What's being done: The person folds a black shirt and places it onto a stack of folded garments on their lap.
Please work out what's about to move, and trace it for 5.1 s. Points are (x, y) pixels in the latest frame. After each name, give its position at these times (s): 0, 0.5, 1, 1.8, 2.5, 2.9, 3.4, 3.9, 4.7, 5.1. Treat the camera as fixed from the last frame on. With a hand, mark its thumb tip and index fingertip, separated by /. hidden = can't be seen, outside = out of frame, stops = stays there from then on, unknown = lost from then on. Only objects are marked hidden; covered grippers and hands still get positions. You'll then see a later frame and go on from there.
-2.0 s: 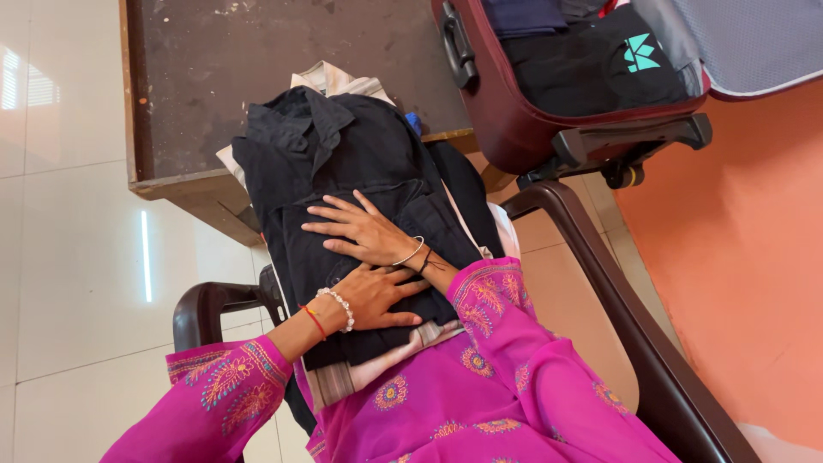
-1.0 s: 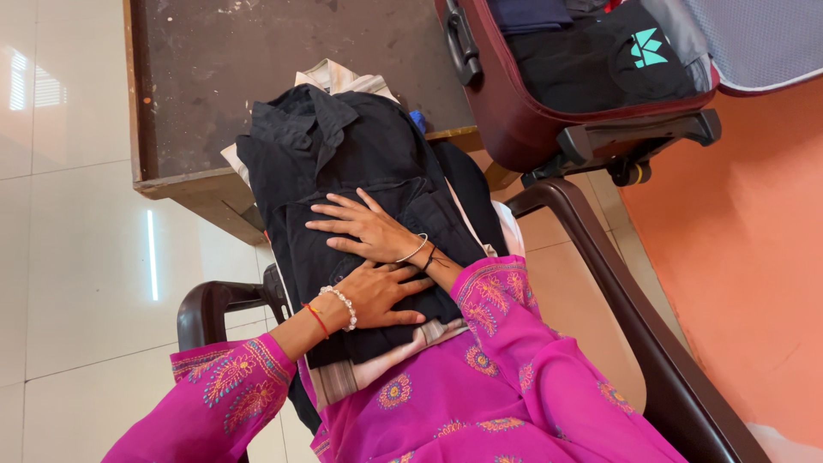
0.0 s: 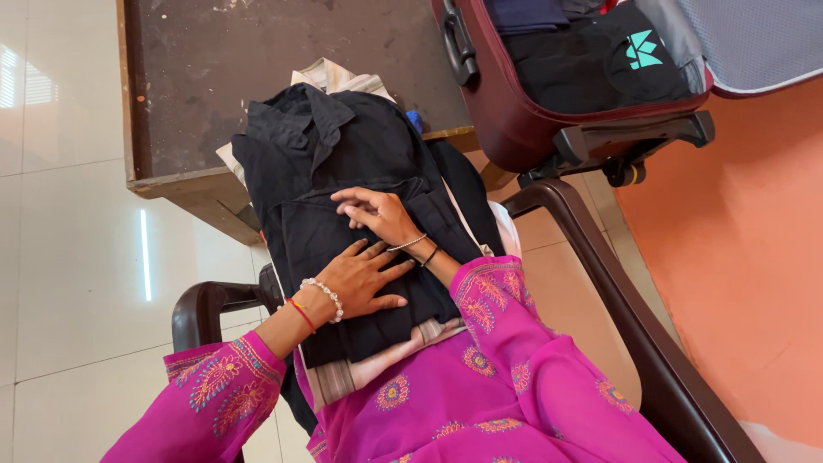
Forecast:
left hand: (404, 303)/(409, 263) (404, 302)/(404, 265) (403, 302)/(403, 265) (403, 301)/(403, 265) (380, 250)/(372, 240) (336, 201)/(311, 160) (333, 196)/(313, 161) (325, 196)/(309, 158) (335, 200)/(331, 163) (322, 198)/(330, 163)
right hand: (349, 210)/(336, 198) (346, 218)/(357, 223) (344, 215)/(348, 207) (344, 214)/(351, 207) (356, 194)/(347, 171) (366, 175)/(386, 135) (349, 197)/(366, 152) (346, 203)/(358, 159) (336, 224)/(337, 177) (345, 206)/(352, 160)

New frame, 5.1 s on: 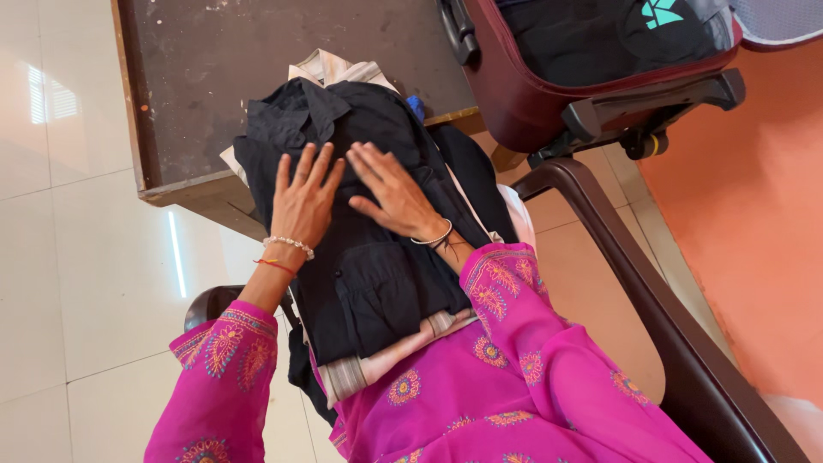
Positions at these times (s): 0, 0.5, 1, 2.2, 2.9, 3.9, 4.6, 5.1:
left hand: (330, 196)/(335, 160) (337, 197)/(332, 155) (337, 197)/(328, 153) (380, 235)/(381, 204) (337, 187)/(336, 141) (336, 192)/(336, 159) (402, 265)/(401, 241) (326, 188)/(331, 150)
right hand: (352, 203)/(356, 155) (353, 204)/(359, 156) (355, 204)/(361, 155) (370, 188)/(363, 158) (336, 256)/(316, 240) (356, 204)/(346, 205) (402, 145)/(374, 150) (350, 209)/(343, 211)

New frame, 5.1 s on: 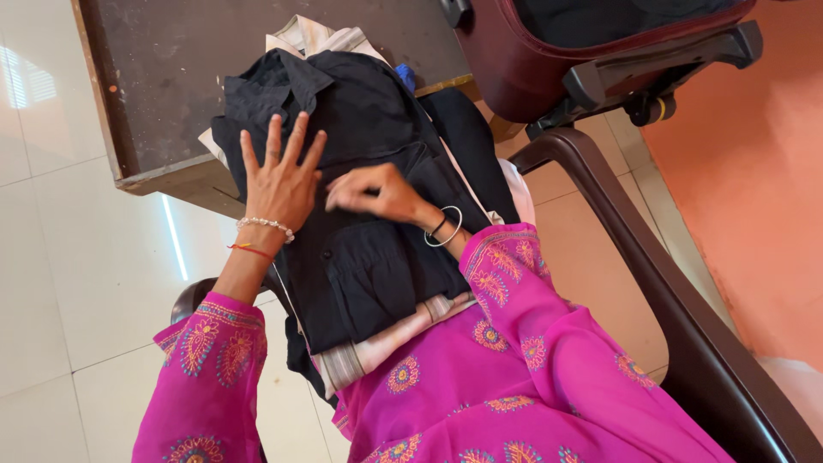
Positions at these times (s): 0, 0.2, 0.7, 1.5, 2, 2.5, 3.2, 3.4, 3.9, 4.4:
left hand: (318, 175)/(321, 135) (318, 167)/(322, 136) (343, 197)/(324, 190) (324, 178)/(315, 179) (354, 205)/(334, 205) (303, 151)/(319, 165) (259, 143)/(276, 145) (286, 152)/(281, 142) (311, 165)/(293, 131) unknown
right hand: (343, 196)/(336, 198) (332, 207)/(325, 201) (354, 170)/(347, 166) (341, 202)/(332, 182) (358, 166)/(353, 152) (377, 137)/(347, 135) (408, 115)/(367, 112) (368, 173)/(346, 147) (337, 193)/(329, 158) (337, 295)/(309, 245)

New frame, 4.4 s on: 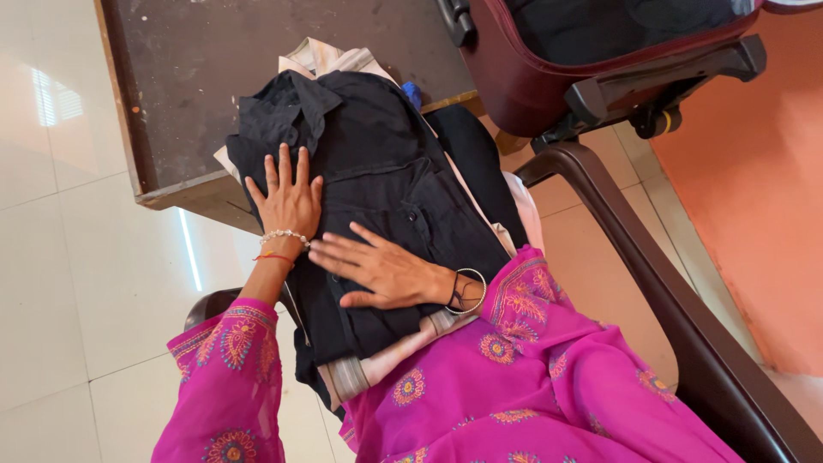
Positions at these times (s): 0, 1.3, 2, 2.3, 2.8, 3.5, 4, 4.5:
right hand: (340, 304)/(312, 255) (371, 372)/(331, 341) (371, 372)/(334, 344) (417, 267)/(389, 264) (413, 83)/(390, 128) (383, 141)/(365, 154) (384, 70)/(367, 87) (392, 115)/(373, 142)

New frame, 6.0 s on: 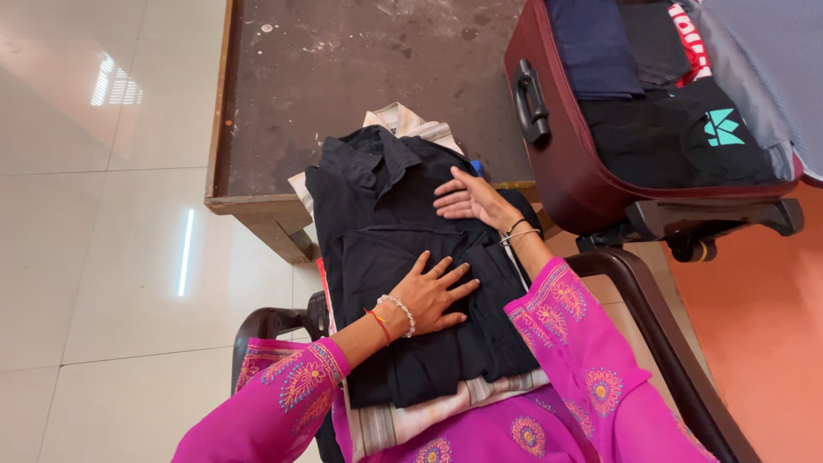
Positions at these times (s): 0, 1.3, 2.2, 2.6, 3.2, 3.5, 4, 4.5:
black long-sleeved top: (671, 135) (671, 135) (662, 132) (669, 90) (440, 306) (441, 309) (442, 292) (452, 293)
left hand: (463, 319)/(476, 282) (459, 315)/(473, 278) (463, 316)/(476, 280) (465, 313)/(475, 277) (432, 226)/(437, 218) (431, 249)/(435, 234) (441, 222)/(437, 216) (427, 215)/(406, 230)
right hand: (455, 168)/(439, 192) (593, 168)/(614, 117) (671, 114)/(680, 110) (717, 80)/(704, 79) (470, 319)/(457, 301) (480, 277)/(475, 236) (492, 264)/(494, 256) (501, 305)/(495, 282)

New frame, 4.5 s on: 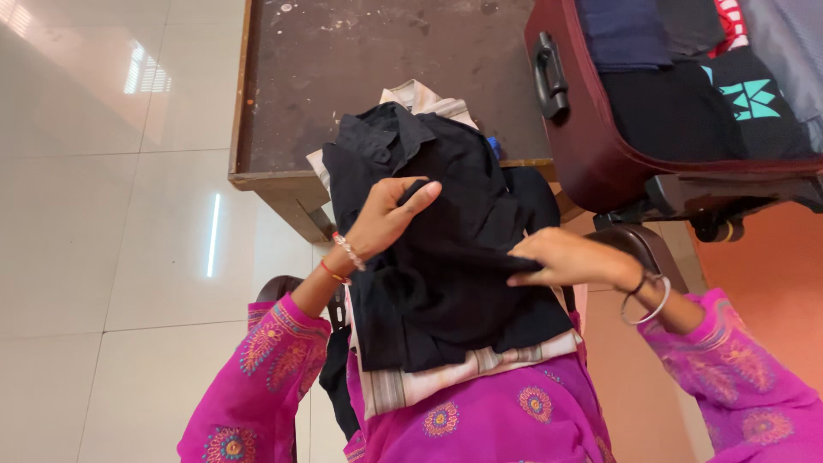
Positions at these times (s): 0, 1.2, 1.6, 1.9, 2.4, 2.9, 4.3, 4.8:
black long-sleeved top: (453, 264) (616, 354) (547, 328) (582, 311) (550, 399) (463, 227) (445, 190) (442, 191)
left hand: (436, 191)/(415, 207) (482, 433)/(507, 361) (374, 327)/(348, 304) (421, 372)/(413, 325) (369, 394)/(378, 369) (313, 109)/(301, 129) (368, 202)/(348, 188) (388, 243)/(406, 226)
right hand: (512, 284)/(506, 262) (596, 264)/(594, 259) (563, 247)/(563, 238) (547, 240)/(548, 227) (614, 194)/(612, 176) (629, 86)/(626, 74) (456, 307)/(445, 268) (484, 273)/(483, 261)

